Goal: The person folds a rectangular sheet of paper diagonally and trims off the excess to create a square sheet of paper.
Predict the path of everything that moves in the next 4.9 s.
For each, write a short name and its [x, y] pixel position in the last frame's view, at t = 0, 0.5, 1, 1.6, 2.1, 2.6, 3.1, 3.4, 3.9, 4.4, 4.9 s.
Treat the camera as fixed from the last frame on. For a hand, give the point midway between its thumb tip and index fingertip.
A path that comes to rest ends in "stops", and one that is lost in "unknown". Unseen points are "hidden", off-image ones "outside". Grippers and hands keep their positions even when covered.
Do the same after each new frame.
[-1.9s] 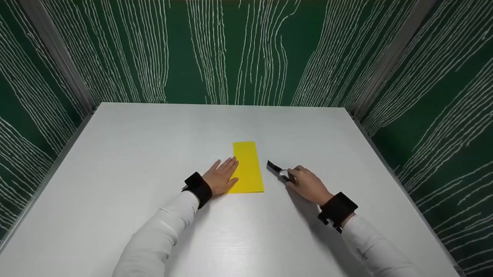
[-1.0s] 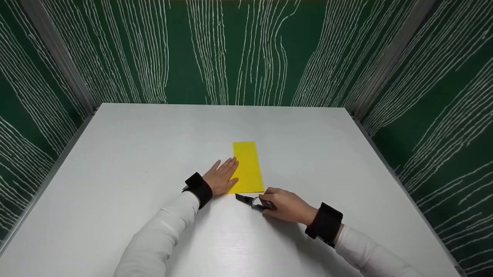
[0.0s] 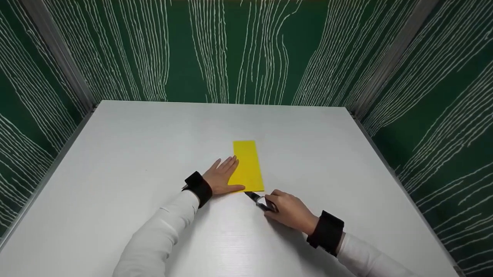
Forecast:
black and silver utility knife: [267, 205] [277, 206] [277, 206] [277, 207] [276, 208] [278, 206] [279, 205] [280, 203] [280, 199] [280, 196] [277, 186]
right hand: [276, 208] [286, 211] [285, 209] [287, 211] [286, 212] [288, 209] [290, 208] [291, 205] [290, 200] [289, 196] [287, 187]

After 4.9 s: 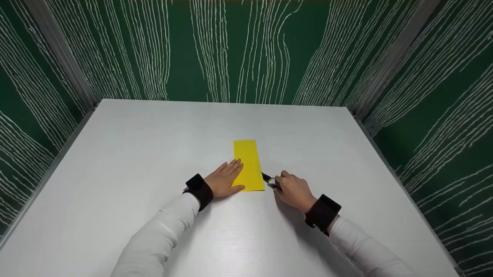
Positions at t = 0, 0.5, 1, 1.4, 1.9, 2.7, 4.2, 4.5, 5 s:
black and silver utility knife: [277, 185] [274, 175] [274, 174] [274, 173] [275, 174] [273, 183] [269, 169] [268, 165] [268, 161]
right hand: [287, 187] [285, 177] [284, 175] [284, 175] [284, 176] [284, 187] [278, 173] [278, 168] [279, 162]

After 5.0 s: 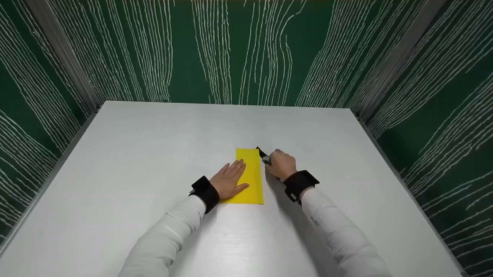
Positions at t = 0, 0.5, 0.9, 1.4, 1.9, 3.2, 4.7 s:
black and silver utility knife: [270, 163] [272, 165] [287, 169] [319, 173] [337, 177] [339, 181] [339, 181]
right hand: [281, 165] [282, 166] [296, 170] [327, 174] [344, 177] [302, 162] [251, 182]

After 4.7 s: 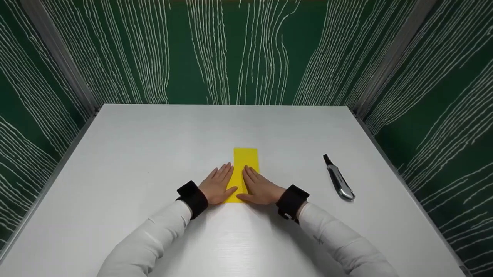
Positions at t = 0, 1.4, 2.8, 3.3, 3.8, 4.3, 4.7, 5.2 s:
narrow yellow paper strip: [247, 173] hidden [289, 174] stops

